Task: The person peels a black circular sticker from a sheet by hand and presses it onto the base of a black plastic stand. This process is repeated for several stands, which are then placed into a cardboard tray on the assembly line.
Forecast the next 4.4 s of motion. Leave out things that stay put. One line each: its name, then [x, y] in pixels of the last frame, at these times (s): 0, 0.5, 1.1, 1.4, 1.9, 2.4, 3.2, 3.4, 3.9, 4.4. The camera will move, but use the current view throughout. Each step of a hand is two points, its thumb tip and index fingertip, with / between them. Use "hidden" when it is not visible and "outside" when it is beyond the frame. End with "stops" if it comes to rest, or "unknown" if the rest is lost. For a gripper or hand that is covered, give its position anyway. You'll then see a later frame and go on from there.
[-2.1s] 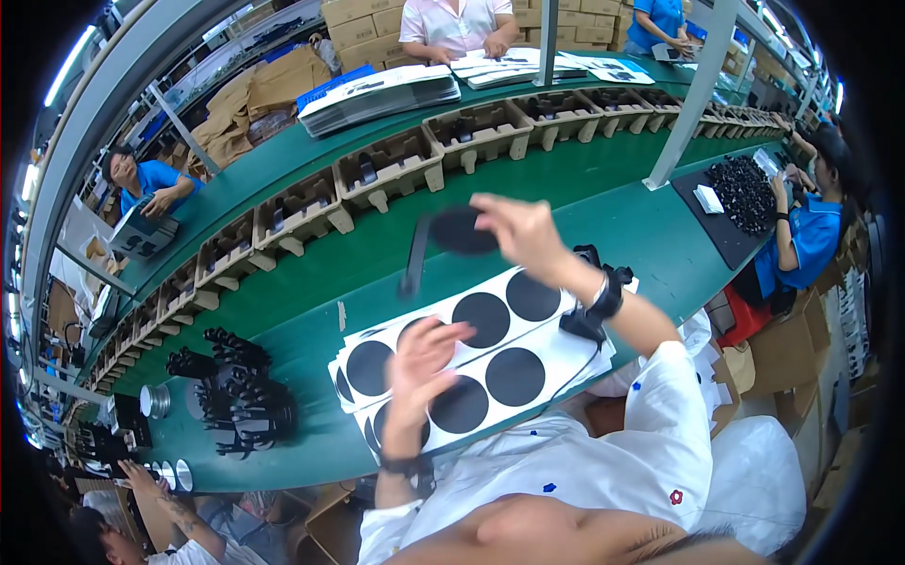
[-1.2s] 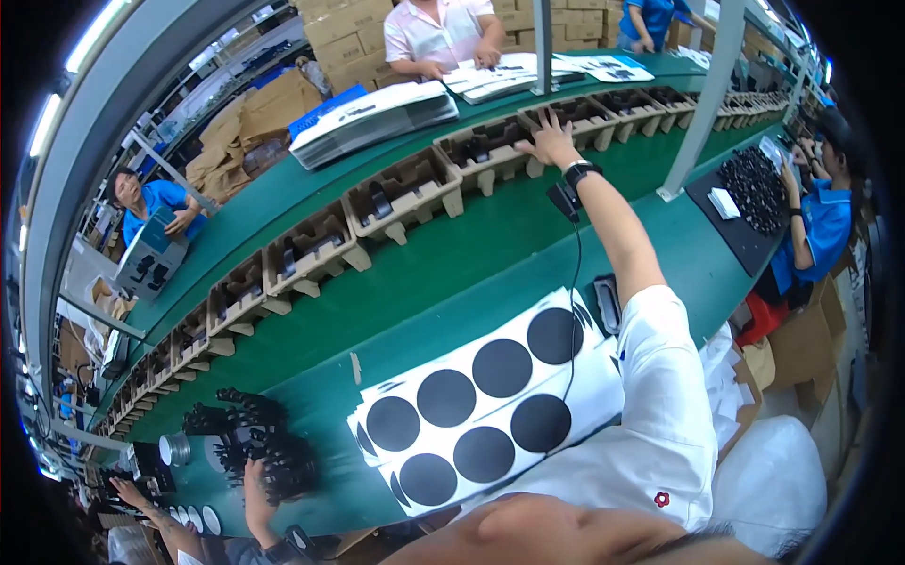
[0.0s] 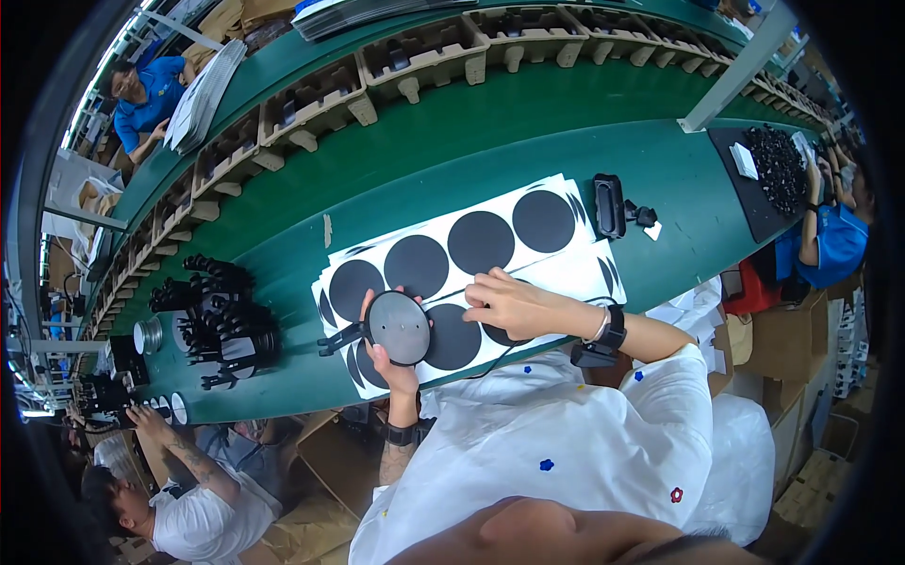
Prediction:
black plastic stand: [394, 329] [382, 316] [430, 281] [423, 285] [410, 292] [399, 299] [376, 237] [407, 86] hidden hidden
black circular sticker: [506, 326] [583, 274] [432, 288] [420, 293] [394, 306] [374, 319] [354, 243] [404, 84] hidden hidden
left hand: [376, 343]/[371, 293] [349, 325]/[364, 268] [340, 287]/[404, 208] [333, 296]/[397, 213] [340, 319]/[388, 214] [359, 351]/[360, 234] [387, 301]/[404, 251] [305, 319]/[291, 293] [237, 382]/[217, 366] [228, 377]/[197, 348]
right hand: [499, 317]/[470, 317] [612, 267]/[614, 261] [503, 275]/[500, 259] [491, 280]/[490, 265] [475, 288]/[476, 274] [451, 274]/[464, 259] [419, 233]/[400, 218] [443, 81]/[439, 63] [492, 20]/[499, 18] [458, 158]/[428, 130]

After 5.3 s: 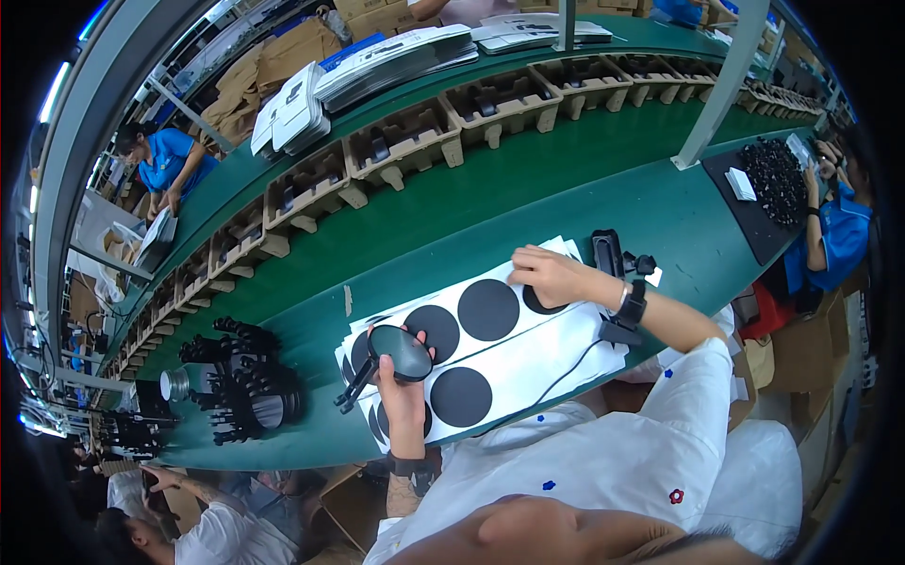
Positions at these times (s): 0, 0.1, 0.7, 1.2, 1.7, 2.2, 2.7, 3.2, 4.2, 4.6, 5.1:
black plastic stand: [397, 355] [399, 354] [437, 335] [432, 343] [418, 349] [404, 360] [366, 360] [362, 298] hidden hidden hidden
black plastic stand: hidden hidden hidden hidden hidden hidden hidden hidden [244, 397] [213, 447] [315, 391]
black circular sticker: [544, 297] [549, 298] [479, 348] [377, 382] [317, 401] [301, 407] [237, 415] [264, 344] hidden hidden hidden
black circular sticker: [488, 309] [488, 309] [488, 309] [488, 309] [488, 309] [488, 309] [488, 309] [488, 309] [488, 309] [488, 309] [464, 330]
left hand: [381, 355]/[378, 330] [381, 355]/[377, 330] [382, 335]/[423, 285] [364, 353]/[415, 289] [403, 369]/[403, 294] [402, 387]/[381, 310] [341, 379]/[340, 308] [380, 353]/[377, 321] [253, 413]/[231, 393] [205, 461]/[187, 423] [291, 394]/[302, 365]
right hand: [538, 280]/[519, 284] [557, 283]/[545, 284] [548, 328]/[564, 320] [490, 335]/[500, 331] [470, 343]/[481, 340] [450, 344]/[463, 342] [422, 388]/[405, 391] [405, 275]/[389, 261] [438, 161]/[443, 127] [396, 336]/[355, 328] [392, 339]/[360, 342]

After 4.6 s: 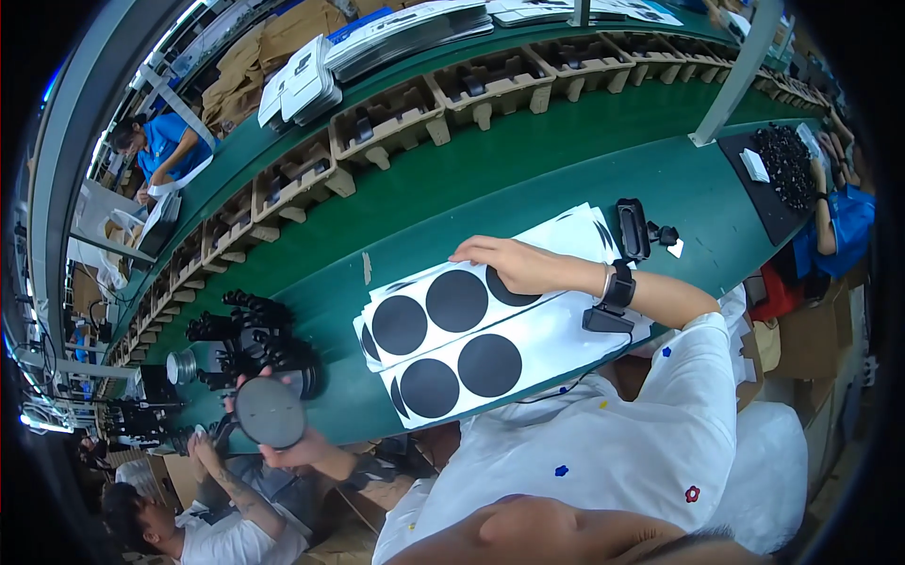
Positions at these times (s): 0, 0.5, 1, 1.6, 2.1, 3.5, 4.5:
black plastic stand: [269, 412] [404, 333] [398, 334] [440, 318] [425, 323] [379, 314] hidden
black circular sticker: [515, 281] [510, 286] [565, 271] [457, 319] [445, 323] [397, 313] hidden
left hand: [261, 431]/[232, 384] [377, 337]/[384, 305] [366, 335]/[383, 300] [370, 315]/[428, 256] [356, 322]/[415, 261] [366, 347]/[389, 288] [250, 398]/[227, 405]
right hand: [502, 267]/[461, 257] [491, 273]/[456, 277] [596, 267]/[593, 254] [505, 320]/[505, 310] [492, 324]/[493, 316] [435, 327]/[423, 315] [451, 88]/[454, 78]

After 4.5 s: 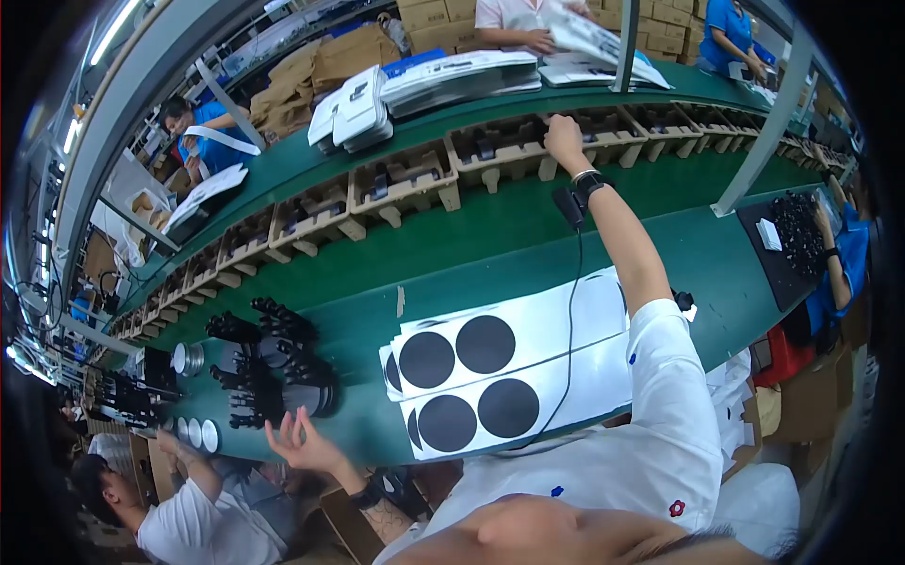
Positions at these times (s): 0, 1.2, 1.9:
black plastic stand: [308, 388] [268, 425] [377, 377]
black circular sticker: [485, 343] [485, 343] [517, 331]
left hand: [301, 410]/[268, 415] [280, 417]/[242, 408] [352, 375]/[354, 350]
right hand: [548, 133]/[550, 125] [440, 351]/[409, 348] [537, 329]/[534, 325]

